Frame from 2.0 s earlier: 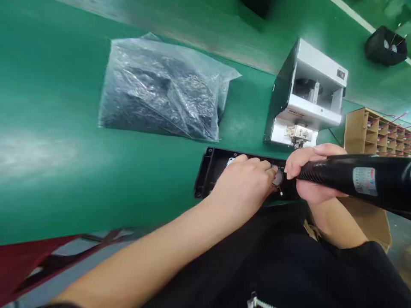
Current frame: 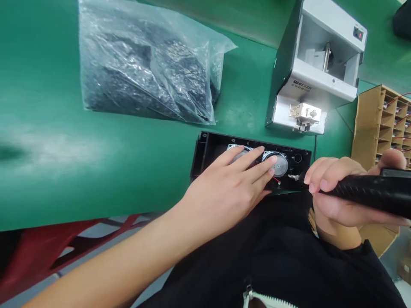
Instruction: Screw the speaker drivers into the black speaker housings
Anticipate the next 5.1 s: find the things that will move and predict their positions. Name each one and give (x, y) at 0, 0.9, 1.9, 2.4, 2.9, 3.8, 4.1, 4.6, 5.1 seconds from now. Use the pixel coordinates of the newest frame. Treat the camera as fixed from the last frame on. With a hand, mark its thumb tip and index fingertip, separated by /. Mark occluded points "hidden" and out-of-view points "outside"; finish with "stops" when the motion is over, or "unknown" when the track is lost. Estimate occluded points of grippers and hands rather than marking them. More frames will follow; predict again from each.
black electric screwdriver: (366, 190) hidden hidden outside outside (370, 146) (342, 140) (328, 138) (346, 146)

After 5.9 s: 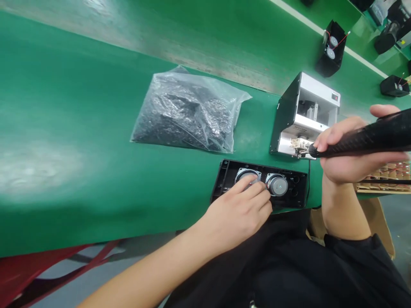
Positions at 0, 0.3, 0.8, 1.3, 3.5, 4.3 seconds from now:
black electric screwdriver: (355, 150) (365, 141) (365, 135) (368, 134) (315, 271) (366, 152)
left hand: (271, 201)/(266, 206) (269, 202)/(263, 207) (266, 204)/(260, 207) (268, 204)/(260, 206) (257, 205)/(256, 202) (247, 186)/(250, 182)

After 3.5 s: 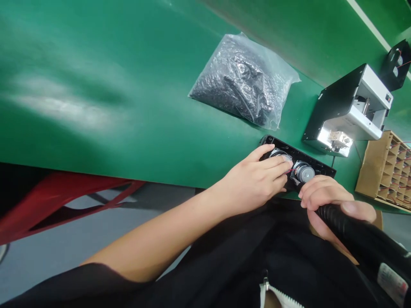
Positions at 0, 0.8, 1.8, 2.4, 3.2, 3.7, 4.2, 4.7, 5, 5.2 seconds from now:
black electric screwdriver: (363, 244) outside outside (392, 144) (378, 151) (370, 155) outside outside outside outside
left hand: (288, 183)/(284, 181) (283, 163)/(284, 160) (282, 165)/(282, 161) (283, 166)/(280, 162) (281, 167)/(278, 163) (278, 174)/(277, 165) (279, 167)/(284, 160) (273, 178)/(278, 165) (275, 177)/(278, 164) (281, 176)/(284, 160)
right hand: (315, 212)/(340, 225) outside outside outside/(381, 124) unknown

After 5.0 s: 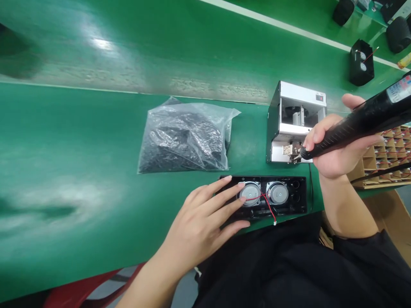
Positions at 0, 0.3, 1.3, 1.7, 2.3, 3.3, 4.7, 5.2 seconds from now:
black electric screwdriver: (361, 122) (361, 128) (331, 219) (314, 272) hidden (292, 239) (345, 217) (364, 136)
left hand: (244, 215)/(243, 202) (246, 215)/(244, 198) (258, 234)/(258, 244) (258, 232)/(258, 242) (261, 232)/(256, 243) (244, 200)/(249, 202) (243, 211)/(225, 184) (273, 213)/(260, 182)
right hand: (407, 134)/(346, 102) outside/(358, 100) unknown

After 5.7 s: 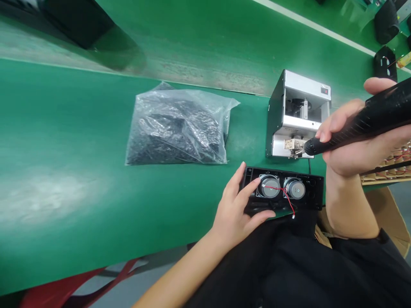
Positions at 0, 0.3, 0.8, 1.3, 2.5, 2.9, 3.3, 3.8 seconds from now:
black electric screwdriver: (363, 121) (362, 126) (314, 167) (290, 164) (275, 174) (270, 178) (272, 181) (272, 185)
left hand: (271, 210)/(259, 179) (271, 210)/(259, 179) (276, 213)/(267, 190) (279, 217)/(267, 190) (281, 218)/(268, 190) stops
right hand: outside/(346, 97) outside/(361, 90) (402, 211)/(302, 144) (373, 204)/(277, 141) (317, 180)/(273, 146) (306, 206)/(274, 149) (310, 192)/(272, 150) (313, 203)/(278, 155)

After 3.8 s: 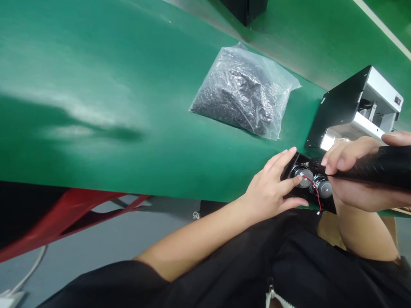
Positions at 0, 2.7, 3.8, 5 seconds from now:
black electric screwdriver: (371, 167) outside outside (367, 202)
left hand: (305, 209)/(301, 178) (304, 198)/(299, 178) (302, 203)/(298, 149) (309, 209)/(304, 150)
right hand: outside/(392, 140) outside unknown

